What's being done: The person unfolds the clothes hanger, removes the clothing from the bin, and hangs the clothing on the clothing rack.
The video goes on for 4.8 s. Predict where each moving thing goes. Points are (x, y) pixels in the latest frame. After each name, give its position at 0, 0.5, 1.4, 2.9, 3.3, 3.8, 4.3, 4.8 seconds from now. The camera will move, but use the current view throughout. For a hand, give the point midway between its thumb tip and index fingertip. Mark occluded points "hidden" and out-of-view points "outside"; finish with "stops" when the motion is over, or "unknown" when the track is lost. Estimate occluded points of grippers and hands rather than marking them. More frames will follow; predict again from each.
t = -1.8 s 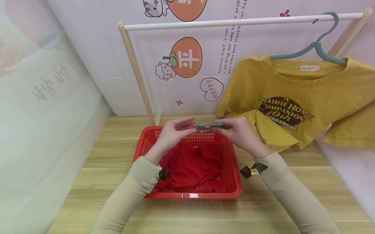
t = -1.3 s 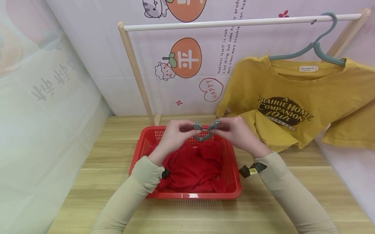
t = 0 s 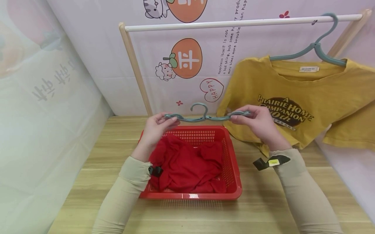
teal folding clothes hanger: (205, 118) (209, 104) (209, 105) (196, 104) (195, 100) (194, 94) stops
left hand: (179, 118) (185, 117) (182, 118) (170, 116) (171, 115) stops
right hand: (236, 116) (240, 109) (234, 119) (247, 114) (249, 109) (250, 106) (249, 107) (256, 102)

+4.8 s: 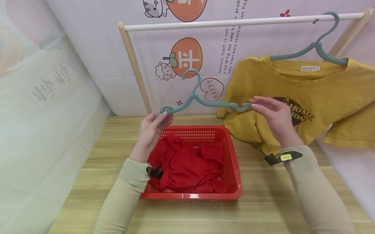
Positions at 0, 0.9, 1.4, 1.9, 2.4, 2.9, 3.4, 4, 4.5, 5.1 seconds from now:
teal folding clothes hanger: (194, 96) (198, 102) (198, 106) (197, 110) (197, 110) (203, 104) (203, 106) (205, 104) (216, 89) (226, 100)
left hand: (170, 113) (174, 116) (177, 117) (180, 120) (177, 118) (164, 111) (161, 106) (156, 104) (154, 109) (160, 113)
right hand: (257, 102) (245, 116) (244, 119) (243, 122) (243, 122) (248, 119) (249, 121) (251, 119) (260, 112) (251, 109)

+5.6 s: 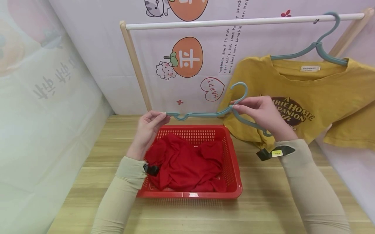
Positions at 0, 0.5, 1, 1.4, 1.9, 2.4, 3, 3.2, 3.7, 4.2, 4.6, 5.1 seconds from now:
teal folding clothes hanger: (231, 108) (234, 108) (244, 107) (244, 107) (244, 108) (251, 101) (247, 106) (246, 106) (249, 106) (258, 107) (258, 109) (249, 111)
red T-shirt: (191, 165) (191, 165) (191, 165) (191, 165) (191, 166) (188, 158) (190, 165) (190, 165) (189, 161) (186, 153) (185, 153) (186, 156)
left hand: (168, 115) (171, 116) (174, 118) (174, 130) (176, 139) (177, 120) (188, 133) (188, 141) (186, 129) (175, 111) (174, 111) (180, 118)
right hand: (237, 106) (238, 107) (248, 105) (249, 106) (249, 107) (255, 102) (252, 104) (252, 105) (255, 106) (264, 106) (263, 108) (254, 109)

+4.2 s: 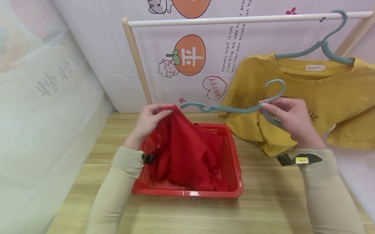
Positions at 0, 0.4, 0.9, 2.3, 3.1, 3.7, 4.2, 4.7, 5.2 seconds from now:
teal folding clothes hanger: (261, 106) (260, 108) (251, 110) (234, 113) (225, 113) (224, 113) (216, 114) (198, 93) (193, 93)
left hand: (177, 109) (176, 110) (182, 116) (193, 119) (199, 111) (199, 117) (206, 120) (191, 109) (186, 111)
right hand: (266, 106) (266, 107) (257, 108) (239, 111) (231, 111) (230, 111) (222, 111) (214, 119) (208, 134)

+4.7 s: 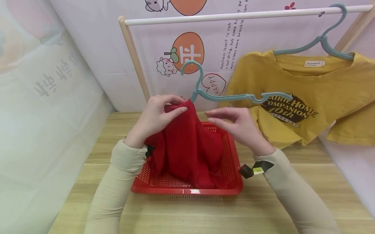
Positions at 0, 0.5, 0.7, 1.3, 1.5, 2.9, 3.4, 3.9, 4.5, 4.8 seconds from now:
teal folding clothes hanger: (197, 92) (192, 91) (181, 87) (173, 98) (173, 103) (188, 112) (196, 111) (196, 97) (227, 80) (241, 72)
red T-shirt: (185, 145) (185, 145) (182, 143) (188, 144) (188, 145) (190, 151) (193, 152) (194, 144) (206, 135) (207, 130)
left hand: (190, 108) (185, 109) (175, 108) (168, 116) (167, 120) (180, 125) (188, 125) (173, 113) (133, 103) (122, 111)
right hand: (213, 117) (207, 132) (218, 137) (245, 126) (253, 122) (242, 120) (219, 117) (240, 116) (265, 106) (275, 102)

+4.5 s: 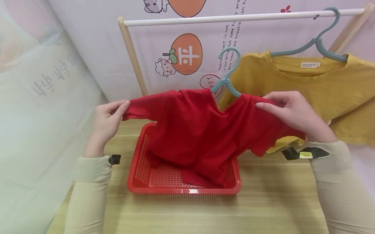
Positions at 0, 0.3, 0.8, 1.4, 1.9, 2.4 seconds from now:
teal folding clothes hanger: (226, 81) (239, 73) (224, 84) (208, 86) (182, 72) (202, 81)
red T-shirt: (205, 135) (205, 130) (202, 136) (197, 137) (195, 131) (196, 135)
left hand: (132, 103) (121, 111) (154, 100) (170, 108) (151, 102) (165, 105)
right hand: (263, 106) (272, 102) (260, 107) (256, 105) (288, 104) (269, 99)

